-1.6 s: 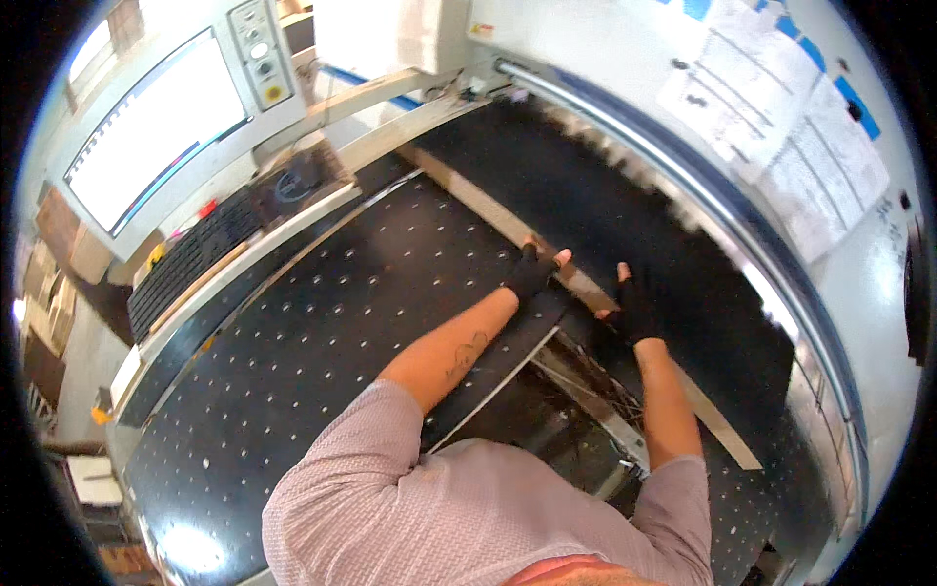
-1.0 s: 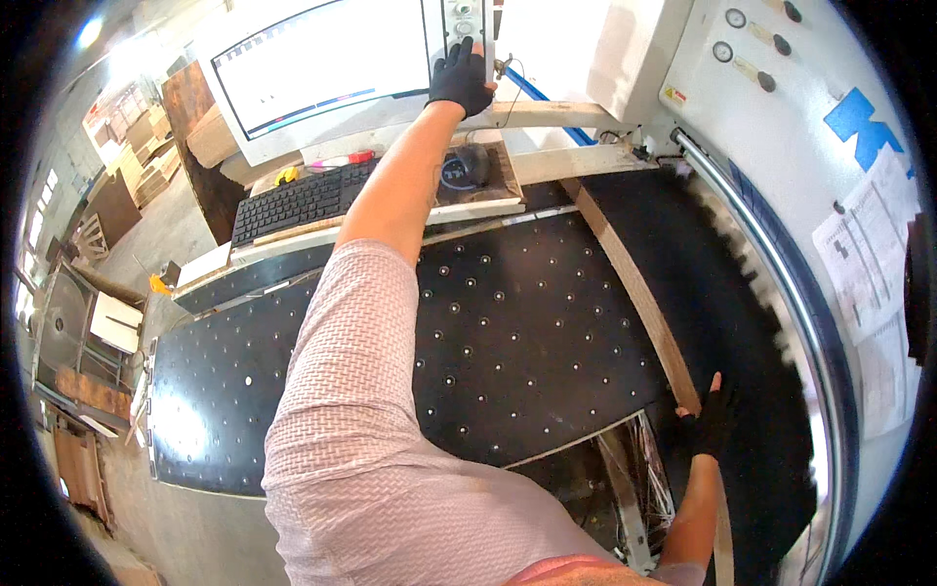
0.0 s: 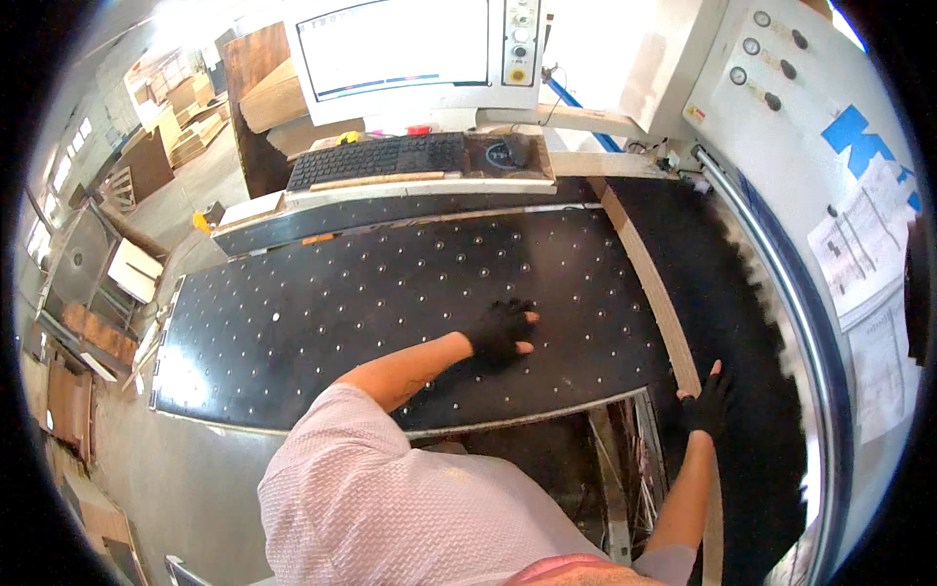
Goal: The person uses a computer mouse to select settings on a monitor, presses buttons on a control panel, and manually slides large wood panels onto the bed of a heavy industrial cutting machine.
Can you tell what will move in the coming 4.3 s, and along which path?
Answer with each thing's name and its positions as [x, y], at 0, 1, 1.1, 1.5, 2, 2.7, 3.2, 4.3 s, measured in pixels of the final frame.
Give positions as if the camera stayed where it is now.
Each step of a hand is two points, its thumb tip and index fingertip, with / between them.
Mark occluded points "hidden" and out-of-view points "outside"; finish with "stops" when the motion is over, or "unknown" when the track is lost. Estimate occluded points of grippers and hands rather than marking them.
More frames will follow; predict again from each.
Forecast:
stack of black laminated wood panels: [736, 352] [716, 441] stops
left hand: [526, 349]/[532, 319] [387, 418]/[375, 377] [353, 412]/[340, 375] [249, 389]/[229, 364] [241, 389]/[227, 368] [244, 394]/[233, 373] [244, 393]/[229, 374] [303, 396]/[281, 382]
right hand: [684, 397]/[723, 361] [473, 383]/[506, 358] [444, 379]/[479, 355] [441, 369]/[476, 353] [447, 370]/[475, 356] [447, 374]/[474, 358] [465, 315]/[494, 295] [499, 88]/[520, 68]

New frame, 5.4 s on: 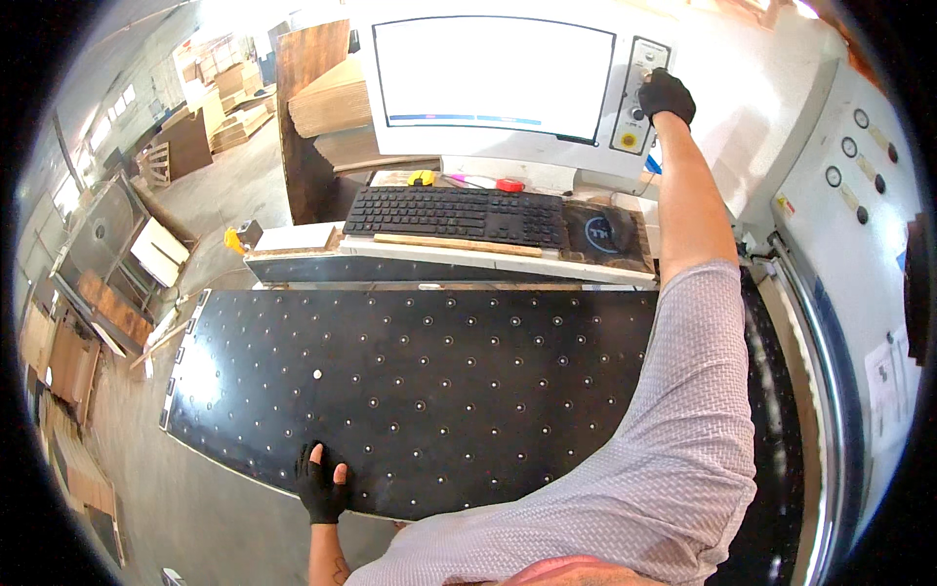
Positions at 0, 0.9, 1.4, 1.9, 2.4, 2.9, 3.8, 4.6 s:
right hand: [648, 81]/[653, 81] [604, 230]/[611, 205] [601, 231]/[605, 201] [600, 228]/[604, 202] [606, 229]/[612, 209] stops

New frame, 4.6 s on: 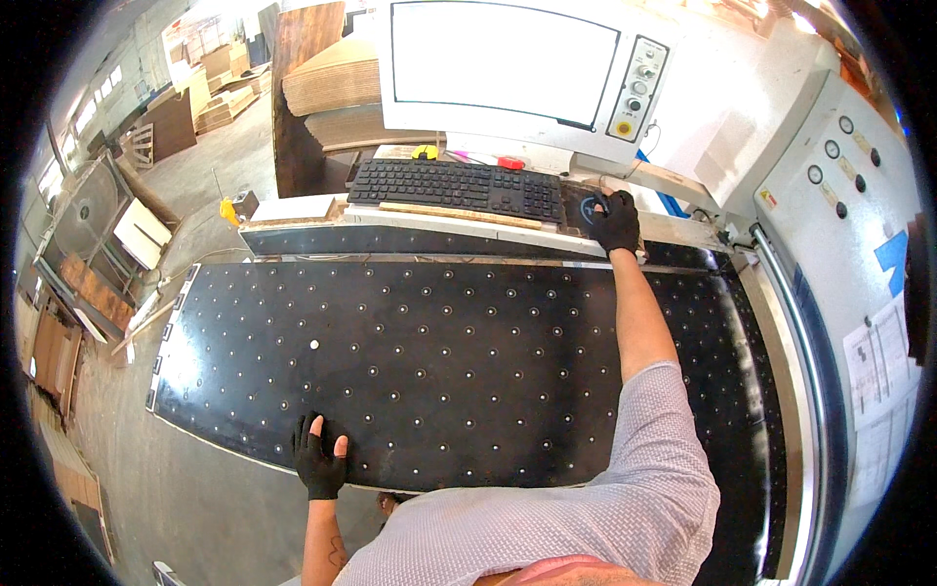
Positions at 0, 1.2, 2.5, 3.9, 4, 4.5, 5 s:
right hand: [597, 209]/[606, 191] [594, 209]/[602, 192] [595, 210]/[602, 194] [600, 208]/[607, 192] [601, 208]/[607, 192] [597, 207]/[605, 190] [557, 191]/[553, 178]

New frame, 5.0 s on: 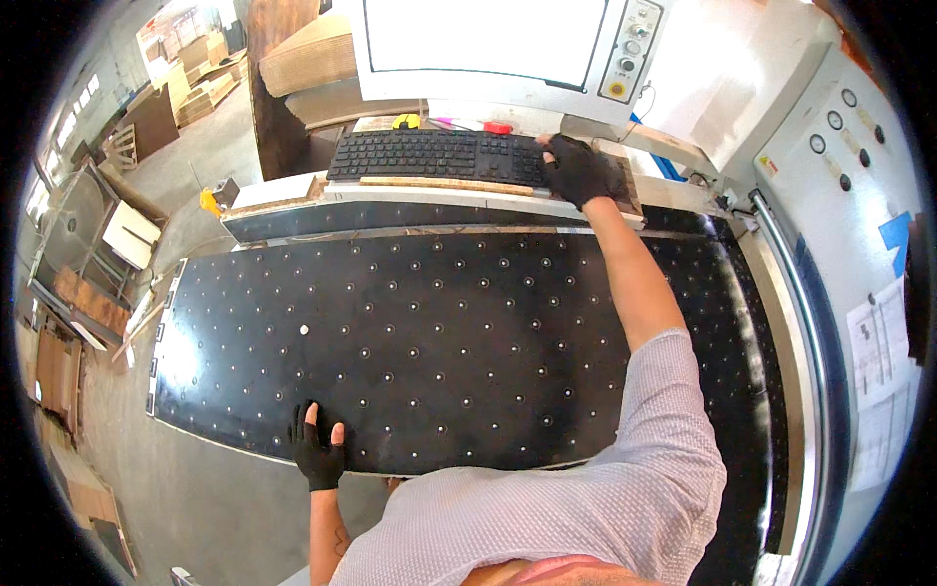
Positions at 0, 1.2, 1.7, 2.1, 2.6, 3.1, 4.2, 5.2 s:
stack of black laminated wood panels: [794, 381] [794, 381] [794, 381] [794, 381] [794, 381] [794, 381] [794, 381] [756, 452]
left hand: [340, 425]/[313, 408] [342, 425]/[317, 407] [341, 424]/[316, 405] [343, 425]/[316, 406] [343, 425]/[317, 406] [342, 424]/[316, 407] [340, 425]/[315, 407] [487, 413]/[492, 372]
right hand: [550, 156]/[544, 143] [593, 170]/[598, 154] [592, 169]/[597, 152] [592, 169]/[600, 149] [594, 171]/[601, 150] [593, 175]/[602, 160] [585, 171]/[594, 164] outside

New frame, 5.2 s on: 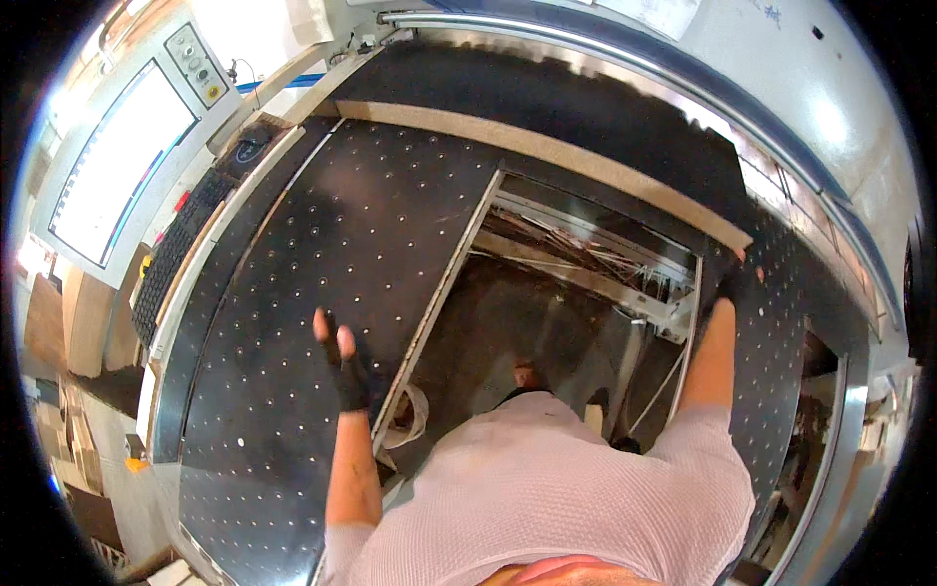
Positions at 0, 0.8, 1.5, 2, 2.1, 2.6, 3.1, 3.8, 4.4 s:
stack of black laminated wood panels: [564, 117] [582, 133] [595, 106] [592, 89] [583, 90] [551, 81] [509, 70] [508, 72] [563, 66]
left hand: [343, 333]/[321, 311] [407, 175]/[373, 188] [440, 131]/[400, 136] [452, 114]/[414, 123] [448, 118]/[411, 125] [376, 113]/[375, 116] [219, 102]/[201, 89] [256, 69]/[241, 60] [370, 271]/[350, 247]
right hand: [732, 246]/[747, 247] [758, 313]/[759, 300] [752, 263]/[755, 252] [752, 238]/[753, 231] [752, 237]/[753, 230] [595, 160]/[603, 123] [561, 168]/[563, 116] [568, 169]/[567, 118] [553, 165]/[557, 118]

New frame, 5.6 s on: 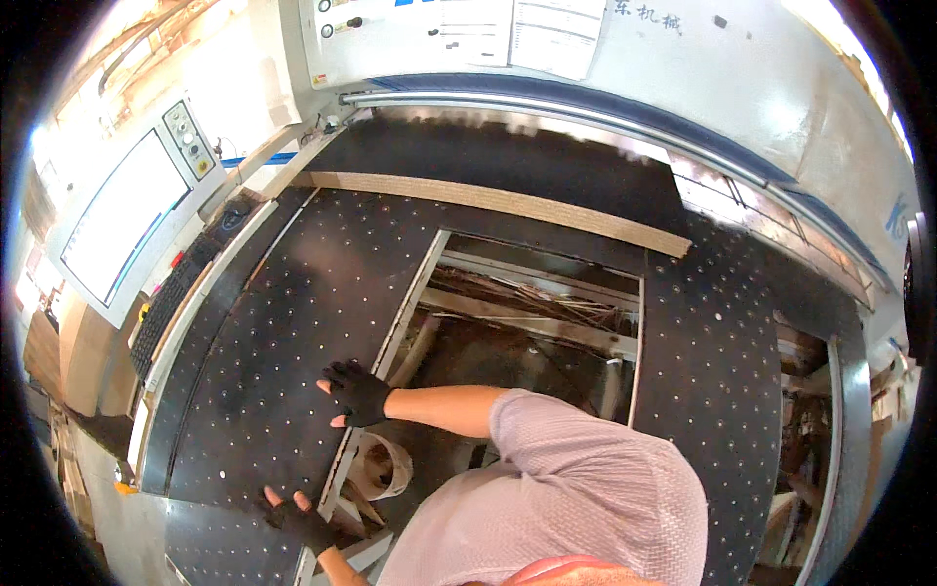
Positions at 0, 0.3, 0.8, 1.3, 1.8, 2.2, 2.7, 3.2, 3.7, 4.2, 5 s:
left hand: [292, 496]/[264, 492] [283, 540]/[261, 540] [287, 545]/[267, 542] [275, 545]/[259, 553] unknown
right hand: [334, 420]/[322, 377] [316, 408]/[316, 365] [315, 410]/[314, 372] [314, 409]/[310, 380] [313, 415]/[309, 386] [317, 406]/[314, 379] [318, 402]/[315, 376] [285, 318]/[282, 293] [207, 188]/[200, 164] [178, 142]/[190, 135] [227, 225]/[225, 212]

